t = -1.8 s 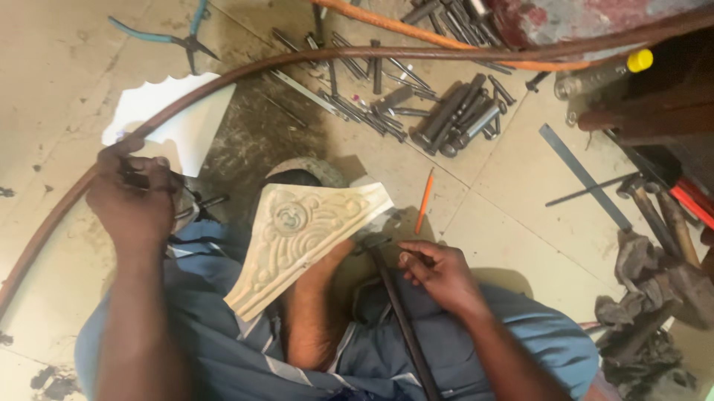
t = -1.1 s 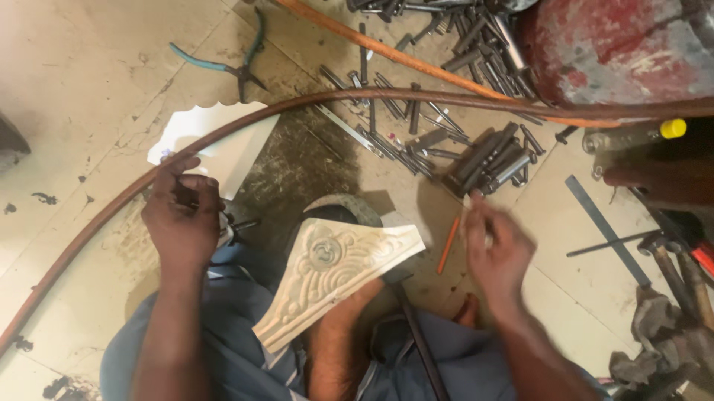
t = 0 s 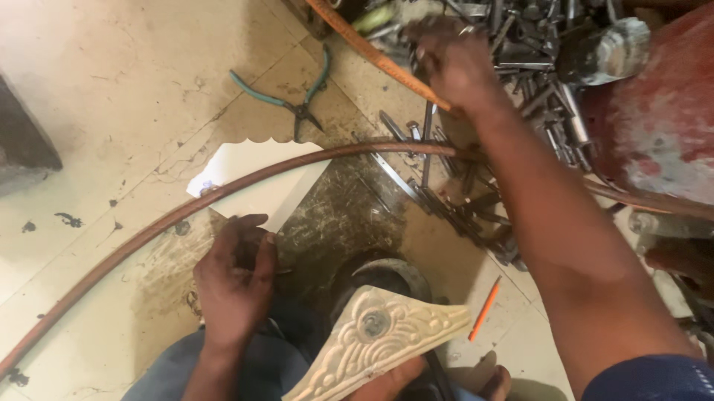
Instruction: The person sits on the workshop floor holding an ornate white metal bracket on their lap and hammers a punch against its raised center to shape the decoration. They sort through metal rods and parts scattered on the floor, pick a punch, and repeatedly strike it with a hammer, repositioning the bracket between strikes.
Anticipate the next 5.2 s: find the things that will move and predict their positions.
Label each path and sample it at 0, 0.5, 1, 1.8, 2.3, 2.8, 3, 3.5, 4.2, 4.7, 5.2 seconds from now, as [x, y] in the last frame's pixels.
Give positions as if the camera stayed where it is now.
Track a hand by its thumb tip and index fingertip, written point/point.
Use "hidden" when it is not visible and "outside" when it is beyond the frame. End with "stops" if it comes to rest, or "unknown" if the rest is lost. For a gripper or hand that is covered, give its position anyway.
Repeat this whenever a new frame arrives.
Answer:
dark cut-off plastic cup: [604, 51] [604, 51] [604, 51] [604, 51] [604, 51] [604, 51] [604, 51] [604, 51] [604, 51] [604, 51] [562, 87]
shiny steel cylinder: [573, 115] [573, 115] [573, 115] [573, 115] [573, 115] [573, 115] [573, 115] [573, 115] [524, 120] [456, 148] [478, 147]
left hand: [267, 237]/[262, 222] [264, 229]/[256, 214] [255, 224]/[248, 212] [237, 222]/[233, 212] [229, 223]/[225, 214] [224, 224]/[221, 215] [223, 225]/[219, 215] [223, 226]/[219, 217] [220, 226]/[215, 218] [215, 227]/[210, 222] [214, 225]/[209, 216]
right hand: [424, 56]/[412, 33] outside [413, 83]/[419, 44] [518, 268]/[521, 256] [503, 239]/[516, 214] [511, 238]/[518, 215] [492, 233]/[496, 211] [480, 214]/[483, 190] [524, 142]/[529, 110] [465, 169]/[463, 134] [525, 96]/[547, 92]

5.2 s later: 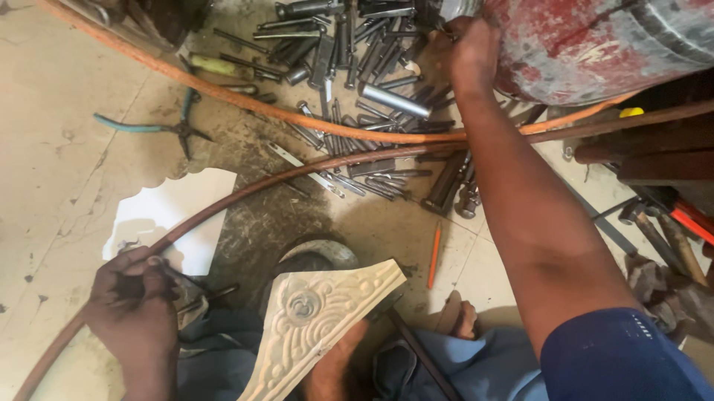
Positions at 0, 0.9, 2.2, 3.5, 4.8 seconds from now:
dark cut-off plastic cup: [457, 10] [174, 165] outside stops
right hand: [432, 31]/[453, 19] [210, 204]/[213, 180] outside outside [385, 106]/[360, 84]

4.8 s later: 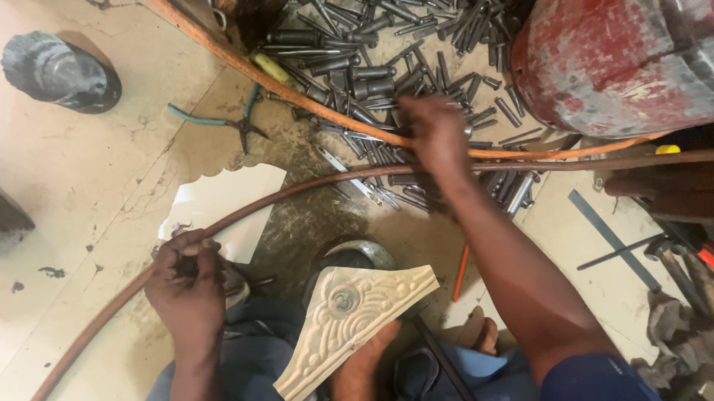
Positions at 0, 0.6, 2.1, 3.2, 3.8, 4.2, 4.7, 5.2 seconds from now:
orange hose: [379, 134] [379, 134] [379, 134] [373, 173] [396, 145] stops
flat steel wedge chisel: hidden hidden [386, 97] [386, 97] [385, 99] [473, 113] [479, 119] [479, 119]
right hand: [428, 125]/[408, 102] [335, 84]/[356, 49] [475, 220]/[472, 206] [379, 186]/[371, 162] [402, 99]/[399, 64] [488, 141]/[499, 111] [507, 296]/[503, 279] outside/[510, 389]

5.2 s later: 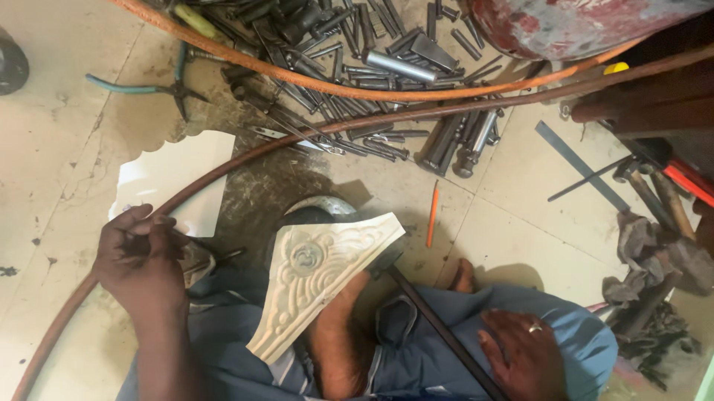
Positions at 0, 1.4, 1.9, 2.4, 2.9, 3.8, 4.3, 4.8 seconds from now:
left hand: [159, 217]/[148, 207] [181, 220]/[161, 195] [189, 221]/[170, 196] [191, 221]/[176, 197] [196, 222]/[181, 196] [188, 234]/[169, 198] [201, 238]/[184, 197] [215, 233]/[199, 203]
right hand: [485, 337]/[487, 318] [486, 334]/[483, 315] [484, 332]/[483, 316] [485, 330]/[483, 316] [485, 331]/[483, 315] [486, 310]/[486, 296] outside outside

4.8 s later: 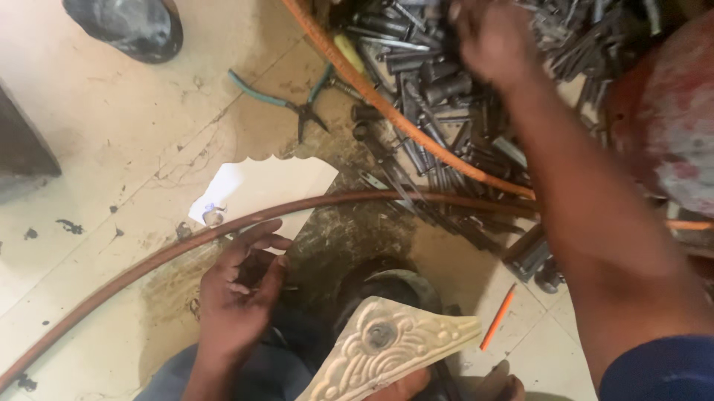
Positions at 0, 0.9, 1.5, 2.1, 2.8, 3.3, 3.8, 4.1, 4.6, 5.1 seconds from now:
orange hose: [430, 145] [430, 145] [395, 121] [401, 113] [446, 142] [443, 143] [496, 149] [525, 125] [535, 159] [535, 159]
left hand: [282, 264]/[277, 228] [281, 256]/[280, 224] [279, 245]/[276, 221] [280, 249]/[278, 221] [285, 251]/[287, 238] [276, 246]/[272, 222] [282, 249]/[280, 226] stops
right hand: [461, 17]/[458, 12] [440, 46]/[469, 24] [407, 119]/[437, 87] [398, 136]/[390, 86] [447, 214]/[456, 159] [440, 125]/[479, 62] [476, 160]/[524, 85] [499, 125]/[559, 63] [420, 189]/[468, 120] [539, 127]/[571, 100]

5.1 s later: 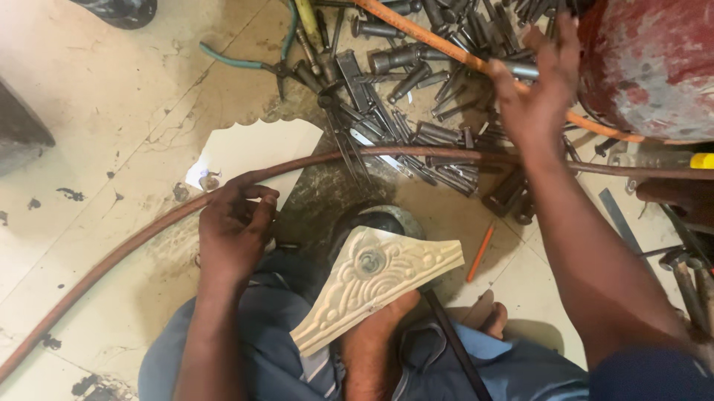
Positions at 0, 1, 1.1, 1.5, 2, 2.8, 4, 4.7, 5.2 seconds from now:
left hand: [271, 197]/[265, 179] [274, 198]/[271, 179] [277, 197]/[273, 180] [278, 195]/[274, 176] [282, 193]/[276, 171] [241, 192]/[219, 164] [388, 342]/[400, 332] [394, 315]/[398, 294] [218, 266]/[221, 238]
right hand: [500, 70]/[525, 40] [389, 127]/[381, 101] [383, 123]/[376, 90] [391, 118]/[383, 86] [386, 117]/[385, 100] [519, 288]/[537, 253] [375, 241]/[375, 210] [384, 240]/[376, 208] [391, 237]/[377, 201]

